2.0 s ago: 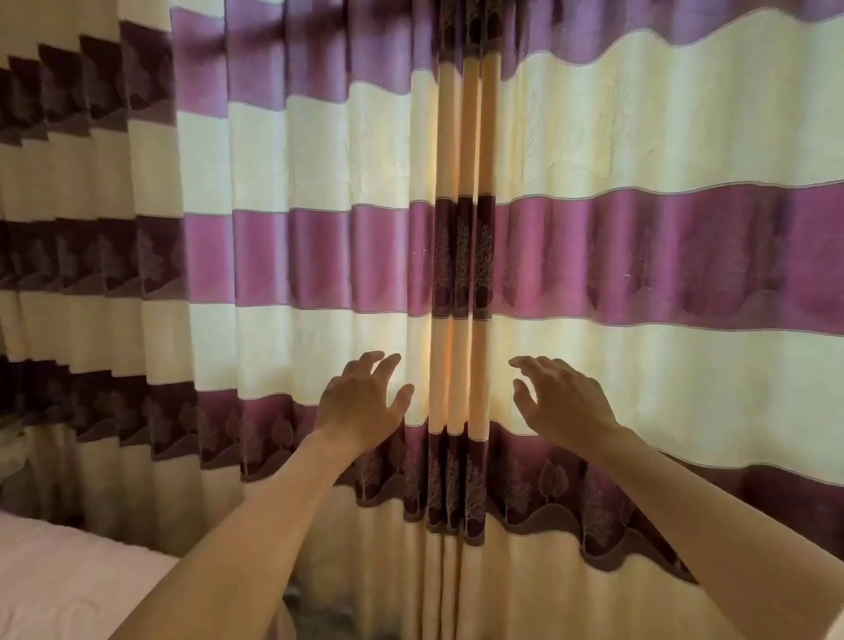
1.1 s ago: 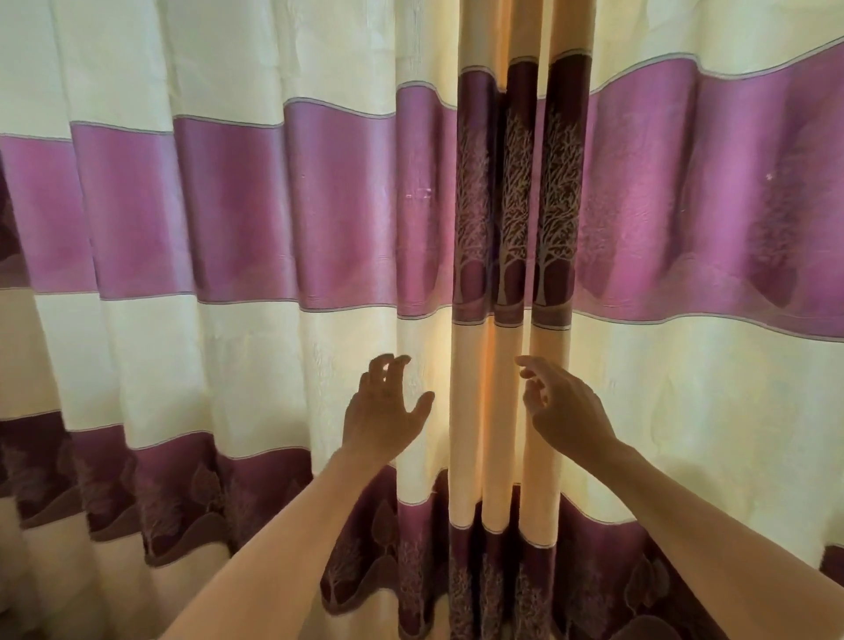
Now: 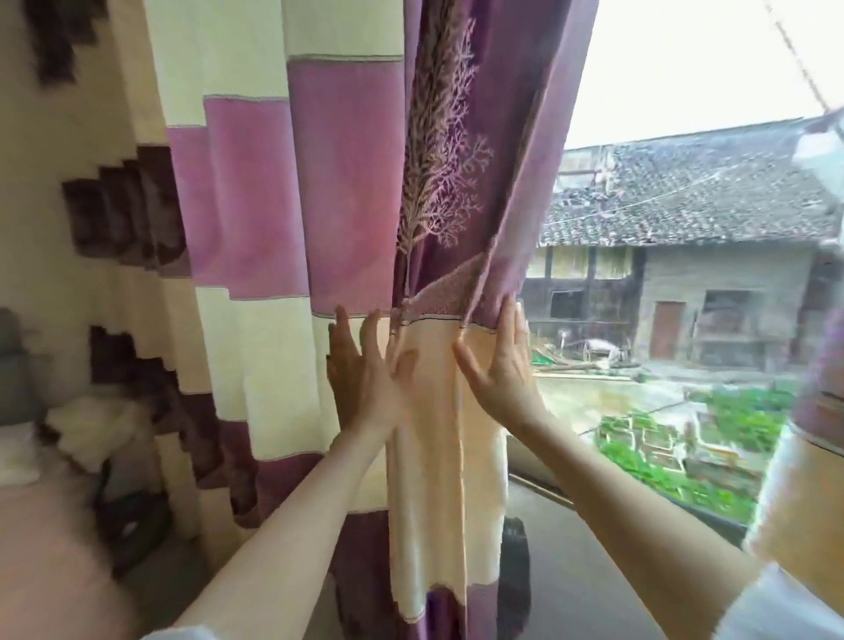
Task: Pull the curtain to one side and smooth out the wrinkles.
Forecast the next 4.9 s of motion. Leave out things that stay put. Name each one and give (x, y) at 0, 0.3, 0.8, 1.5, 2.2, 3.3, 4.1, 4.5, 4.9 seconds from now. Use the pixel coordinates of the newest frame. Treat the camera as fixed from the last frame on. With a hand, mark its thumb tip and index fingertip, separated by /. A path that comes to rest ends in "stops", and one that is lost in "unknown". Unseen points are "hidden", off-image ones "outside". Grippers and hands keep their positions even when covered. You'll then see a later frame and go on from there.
purple and cream striped curtain: (336, 303) (292, 278) (269, 253) (198, 260) (135, 248) (175, 243) (155, 245) (139, 238) (129, 242)
left hand: (414, 345)/(376, 314) (362, 310)/(303, 271) (284, 273)/(272, 254) (183, 270)/(156, 243) (120, 245)/(110, 225) (143, 265)/(141, 238) (119, 252)/(117, 234) (105, 243)/(102, 223) (86, 251)/(94, 228)
right hand: (453, 339)/(507, 290) (368, 289)/(409, 251) (315, 269)/(322, 243) (220, 264)/(217, 243) (142, 254)/(142, 235) (146, 240)/(138, 216) (141, 234)/(152, 214) (143, 229)/(135, 207) (134, 237)/(122, 215)

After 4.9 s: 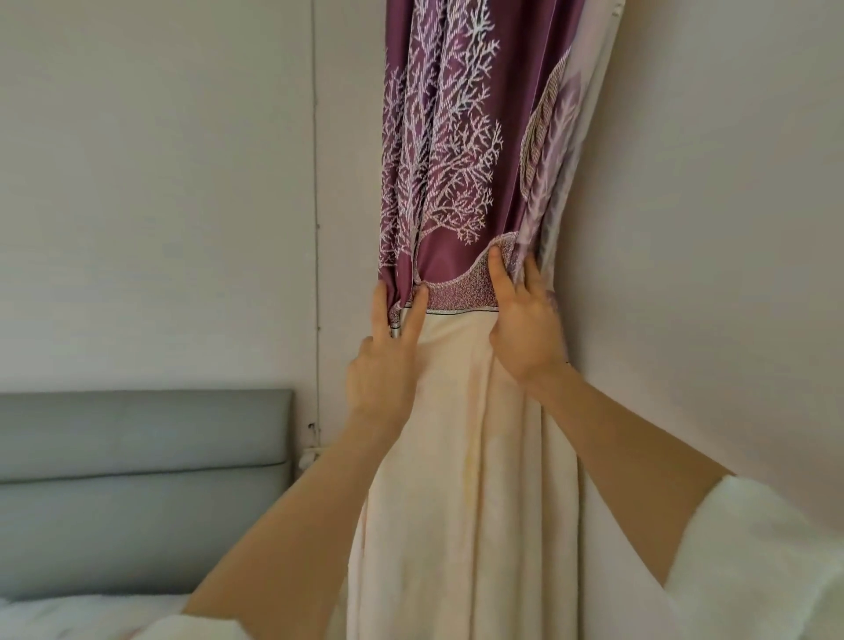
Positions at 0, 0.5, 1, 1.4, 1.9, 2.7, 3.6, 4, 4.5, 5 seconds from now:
purple and cream striped curtain: (468, 314) (422, 295) (397, 289) (402, 283) (408, 280) (402, 284) (403, 278) (408, 275) (412, 264) (411, 271)
left hand: (387, 353)/(419, 284) (367, 326)/(394, 279) (356, 310)/(377, 275) (369, 302)/(374, 276) (393, 300)/(385, 276) (387, 309)/(381, 282) (401, 268)/(389, 228) (401, 277)/(403, 240) (402, 262)/(399, 240) (400, 259)/(398, 238)
right hand: (512, 314)/(499, 242) (456, 297)/(446, 250) (427, 290)/(420, 252) (423, 282)/(415, 250) (425, 282)/(418, 254) (414, 286)/(409, 264) (417, 262)/(419, 245) (410, 266)/(419, 234) (413, 261)/(417, 230) (411, 261)/(412, 234)

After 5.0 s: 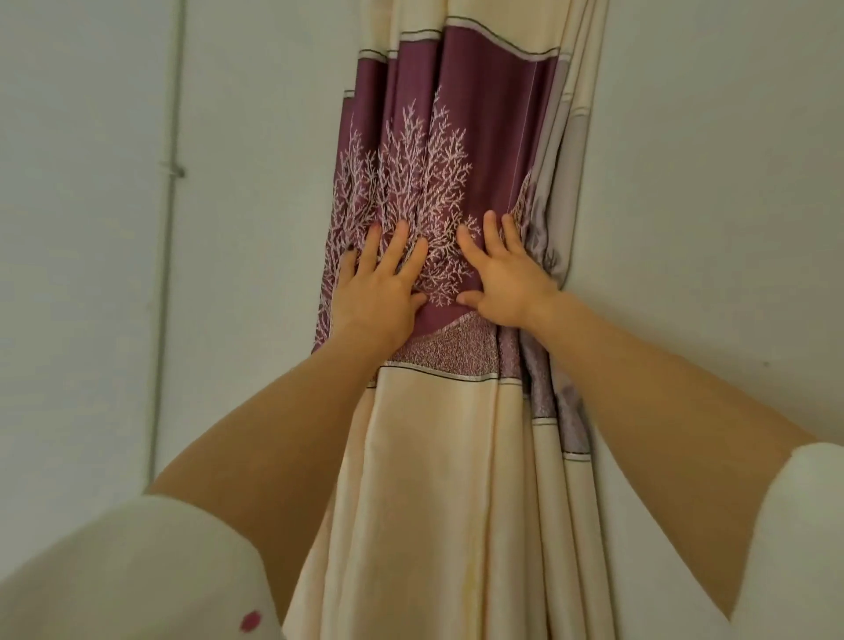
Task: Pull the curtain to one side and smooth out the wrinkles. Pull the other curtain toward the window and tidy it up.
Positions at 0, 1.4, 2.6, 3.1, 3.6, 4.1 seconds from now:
purple and cream striped curtain: (455, 323) outside hidden hidden hidden hidden
left hand: (426, 288)/(422, 230) outside unknown
right hand: (457, 295)/(462, 220) outside unknown

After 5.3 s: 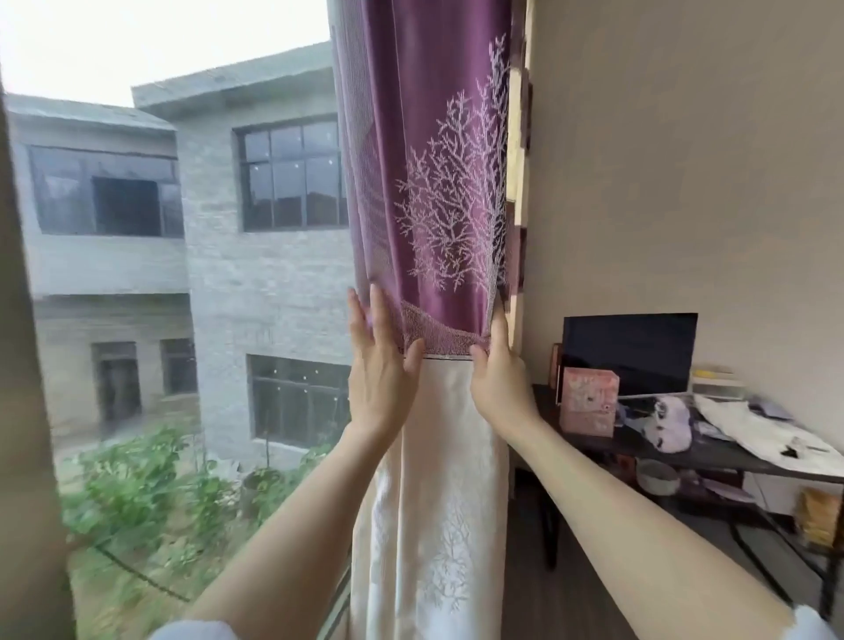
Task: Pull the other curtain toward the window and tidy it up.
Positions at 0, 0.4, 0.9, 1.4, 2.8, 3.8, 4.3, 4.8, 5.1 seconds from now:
purple and cream striped curtain: (435, 330) (478, 300) (505, 283) (509, 280) (508, 273) stops
left hand: (417, 341)/(371, 287) (461, 288)/(444, 268) (479, 297)/(479, 273) (496, 284)/(496, 268) (509, 273)/(507, 265) (510, 269)/(509, 265) (513, 271)/(511, 267) (512, 276)/(512, 270) (519, 265)/(506, 256)
right hand: (474, 343)/(496, 292) (500, 291)/(513, 255) (523, 292)/(523, 274) (534, 286)/(529, 274) (528, 278)/(527, 267) (526, 274)/(525, 264) (528, 276)/(527, 265) (529, 280)/(528, 270) (529, 283)/(528, 274)

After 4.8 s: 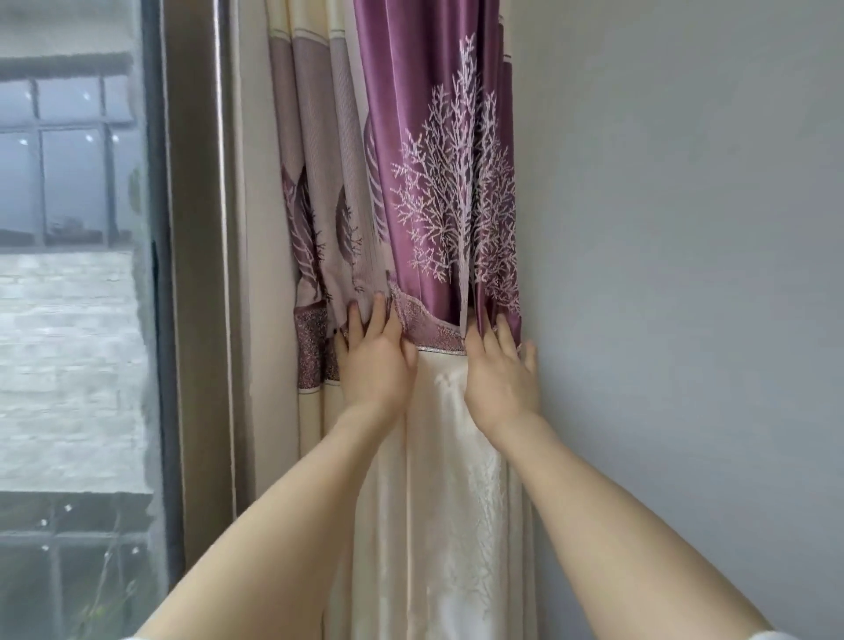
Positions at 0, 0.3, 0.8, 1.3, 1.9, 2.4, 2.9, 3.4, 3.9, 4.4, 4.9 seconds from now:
purple and cream striped curtain: (411, 330) (400, 321) (393, 325) (356, 218) (367, 216) (401, 231) (398, 242) (398, 243) (403, 300) hidden hidden
left hand: (401, 338)/(396, 307) (447, 265)/(333, 196) (374, 295)/(409, 200) (396, 177)/(346, 78) (352, 135)/(345, 130) (399, 194)/(375, 161) (385, 205)/(373, 168) (402, 247)/(377, 203) (416, 362)/(387, 308) (536, 448)/(410, 184) unknown
right hand: (485, 355)/(475, 305) (503, 386)/(486, 329) (500, 426)/(526, 431) (554, 215)/(506, 51) (489, 100)/(471, 57) (476, 181)/(458, 161) (441, 202)/(434, 190) (445, 263)/(432, 212) (481, 383)/(452, 325) outside/(701, 504) unknown

